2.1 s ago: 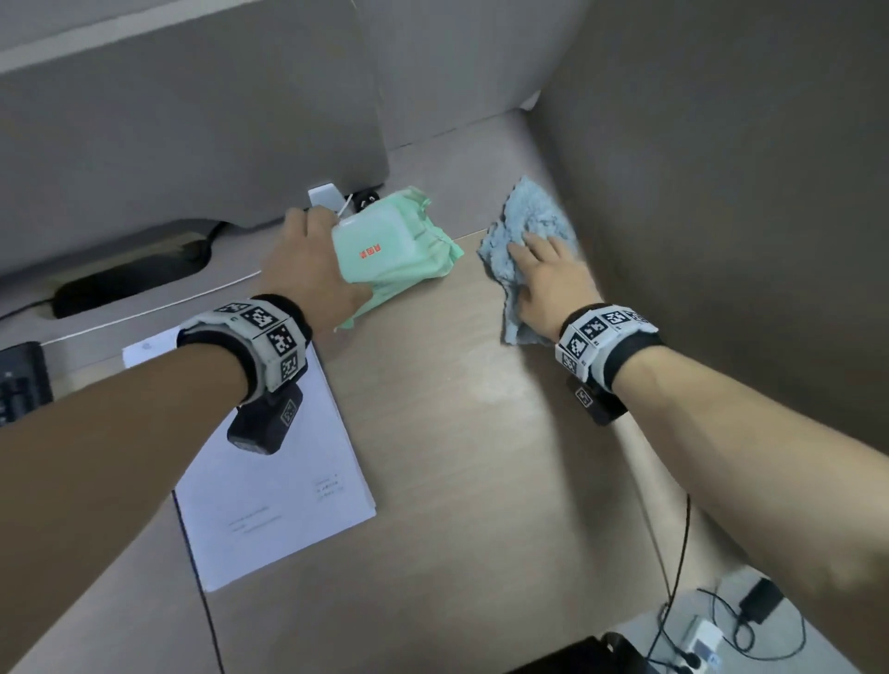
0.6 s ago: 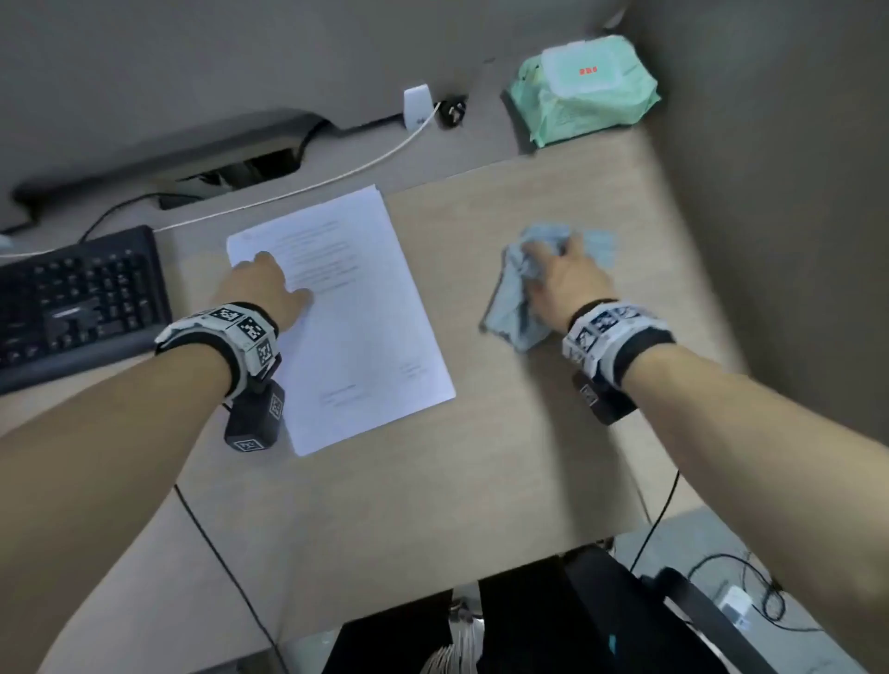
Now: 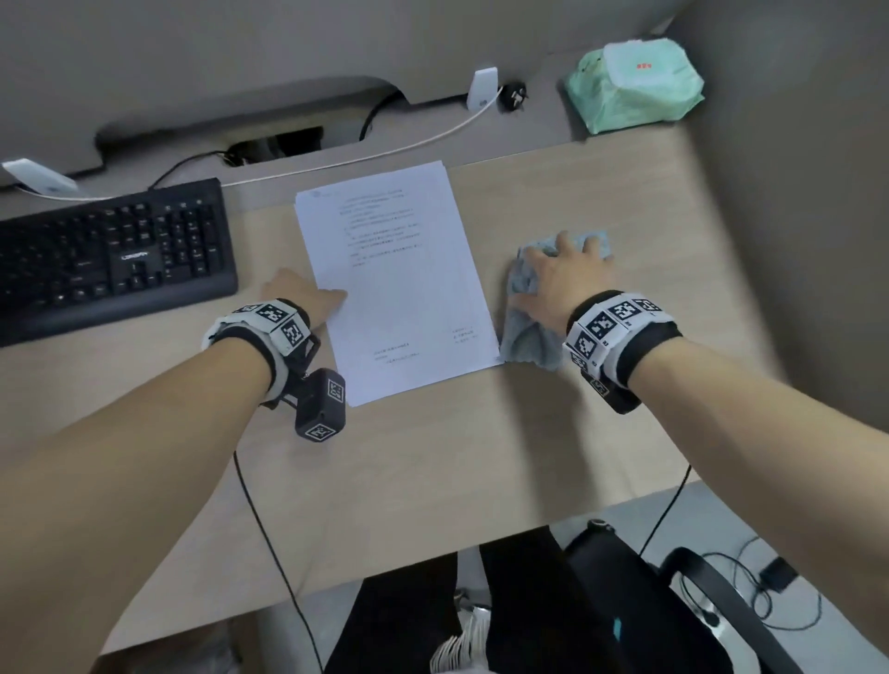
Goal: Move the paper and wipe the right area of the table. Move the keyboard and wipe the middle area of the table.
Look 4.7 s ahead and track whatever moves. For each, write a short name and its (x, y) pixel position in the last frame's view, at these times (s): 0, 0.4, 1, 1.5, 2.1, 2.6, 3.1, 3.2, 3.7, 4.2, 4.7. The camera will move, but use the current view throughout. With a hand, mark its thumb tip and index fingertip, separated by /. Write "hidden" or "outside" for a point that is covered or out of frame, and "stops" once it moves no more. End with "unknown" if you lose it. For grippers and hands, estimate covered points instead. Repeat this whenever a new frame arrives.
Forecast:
light blue cleaning cloth: (550, 297) (571, 276) (571, 276) (526, 322) (477, 238) (470, 213) (470, 213) (470, 213) (470, 213) (456, 237) (516, 220)
stack of printed white paper: (399, 281) (392, 278) (390, 270) (598, 214) (651, 252) (644, 259) (650, 261) (648, 260) (647, 260) (671, 245) (671, 245)
left hand: (342, 298)/(323, 310) (345, 280)/(332, 291) (345, 291)/(325, 295) (509, 274)/(501, 251) (452, 255)/(440, 221) (583, 259)/(589, 256) (621, 250)/(615, 253) (617, 253)/(613, 255) (600, 244)/(602, 243) (369, 245)/(357, 220) (325, 288)/(324, 252)
right hand: (516, 296)/(533, 262) (456, 265)/(469, 270) (457, 259)/(460, 257) (704, 208)/(679, 201) (752, 242)/(750, 229) (752, 246)/(757, 228) (727, 238)/(732, 227) (726, 237)/(730, 227) (711, 227)/(717, 210) (462, 236)/(469, 197) (510, 247)/(509, 201)

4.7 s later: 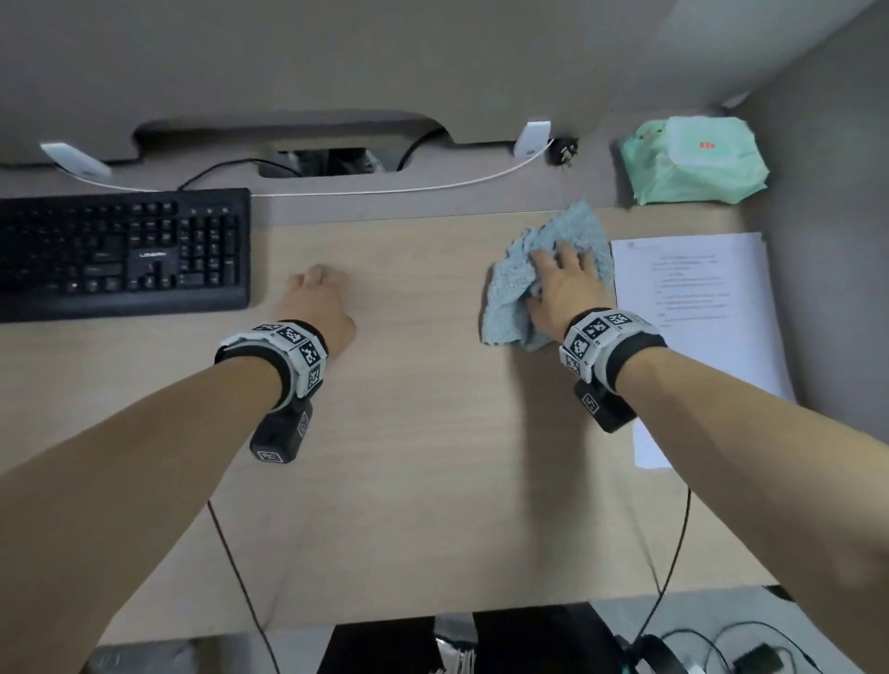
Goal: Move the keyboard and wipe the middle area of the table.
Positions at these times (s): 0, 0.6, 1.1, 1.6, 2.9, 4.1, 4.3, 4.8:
light blue cleaning cloth: (542, 278) (479, 253) (486, 244) (441, 259) (289, 363) (260, 371) (164, 406) (108, 402)
left hand: (333, 320)/(340, 280) (316, 328)/(336, 275) (300, 315)/(305, 275) (303, 315)/(307, 272) (169, 377)/(167, 351) (119, 410)/(129, 351) (39, 442)/(46, 387) outside
right hand: (530, 308)/(538, 259) (457, 274)/(467, 226) (462, 261)/(479, 217) (429, 276)/(424, 229) (297, 389)/(257, 351) (228, 384)/(249, 347) (149, 420)/(149, 389) (95, 417)/(90, 383)

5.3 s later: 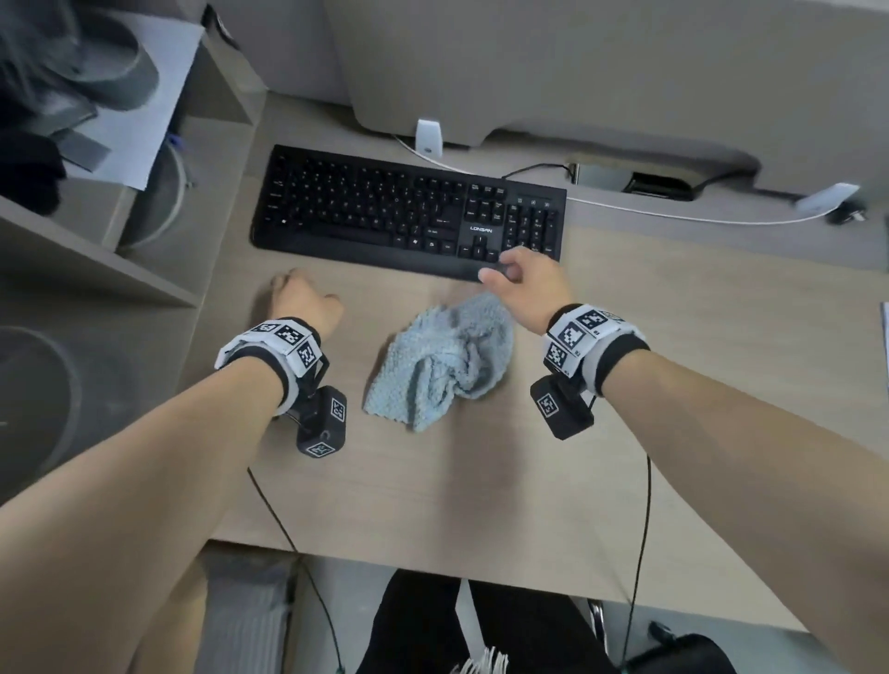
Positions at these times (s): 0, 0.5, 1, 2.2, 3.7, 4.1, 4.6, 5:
light blue cleaning cloth: (443, 359) (443, 359) (443, 359) (443, 359) (490, 319) (486, 295) (593, 253) (512, 231)
black keyboard: (410, 214) (413, 220) (430, 225) (869, 346) (787, 309) stops
left hand: (326, 300)/(306, 289) (310, 197)/(269, 200) (322, 187)/(278, 212) (717, 285)/(666, 311) (400, 313)/(378, 292) (397, 315)/(378, 291) (397, 310)/(382, 291) (365, 286)/(360, 266)
right hand: (481, 269)/(500, 259) (528, 216)/(556, 226) (552, 197)/(579, 215) outside (497, 334)/(495, 302) (469, 323)/(469, 283) (570, 270)/(589, 225) (513, 259)/(495, 212)

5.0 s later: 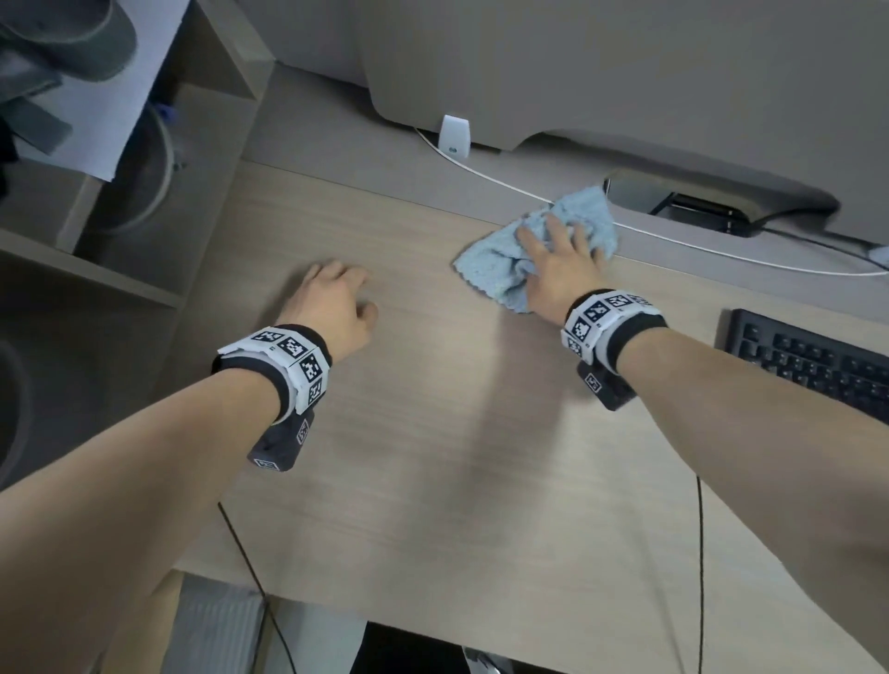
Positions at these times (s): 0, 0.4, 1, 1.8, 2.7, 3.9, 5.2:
light blue cleaning cloth: (539, 252) (381, 262) (313, 200) (349, 259) (404, 360) (203, 468) (198, 469)
left hand: (367, 304)/(363, 279) (257, 304)/(244, 272) (237, 320)/(227, 270) (239, 318)/(225, 270) (243, 460)/(213, 424) (134, 581)/(112, 535) (575, 399)/(540, 374)
right hand: (537, 286)/(522, 229) (390, 299)/(356, 255) (317, 240)/(284, 193) (347, 303)/(327, 248) (427, 393)/(378, 350) (233, 501)/(177, 475) (743, 366)/(755, 336)

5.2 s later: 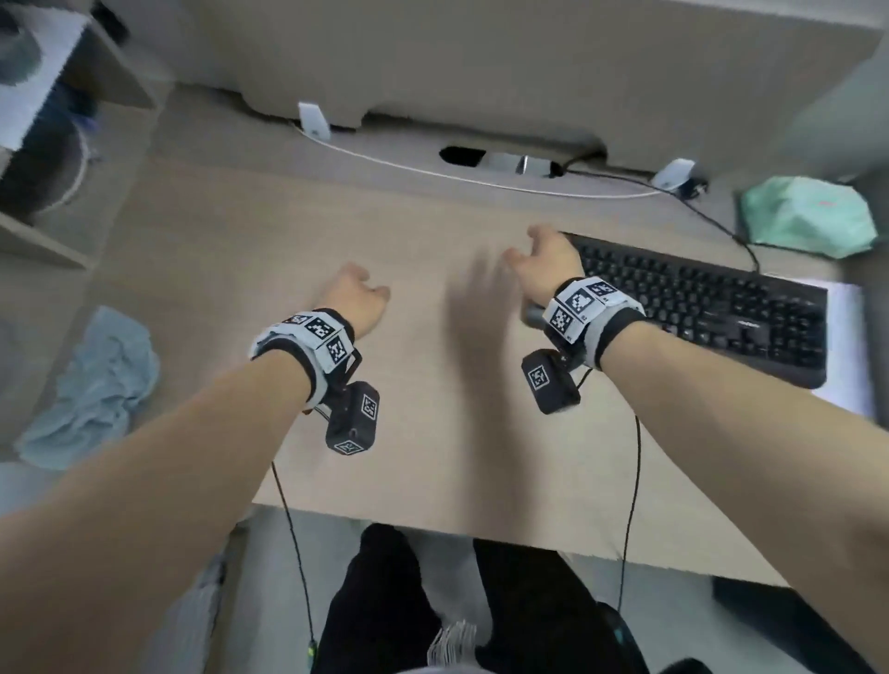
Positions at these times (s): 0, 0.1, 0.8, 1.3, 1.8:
black keyboard: (683, 306) (683, 306) (599, 314) (471, 276) (347, 245)
left hand: (384, 287)/(367, 278) (453, 278)/(432, 270) (573, 261)/(536, 269) (386, 213)/(351, 232) (194, 171)/(184, 192)
right hand: (508, 249)/(528, 233) (605, 244)/(629, 237) (797, 310)/(811, 332) (616, 246)/(626, 271) (414, 202)/(438, 222)

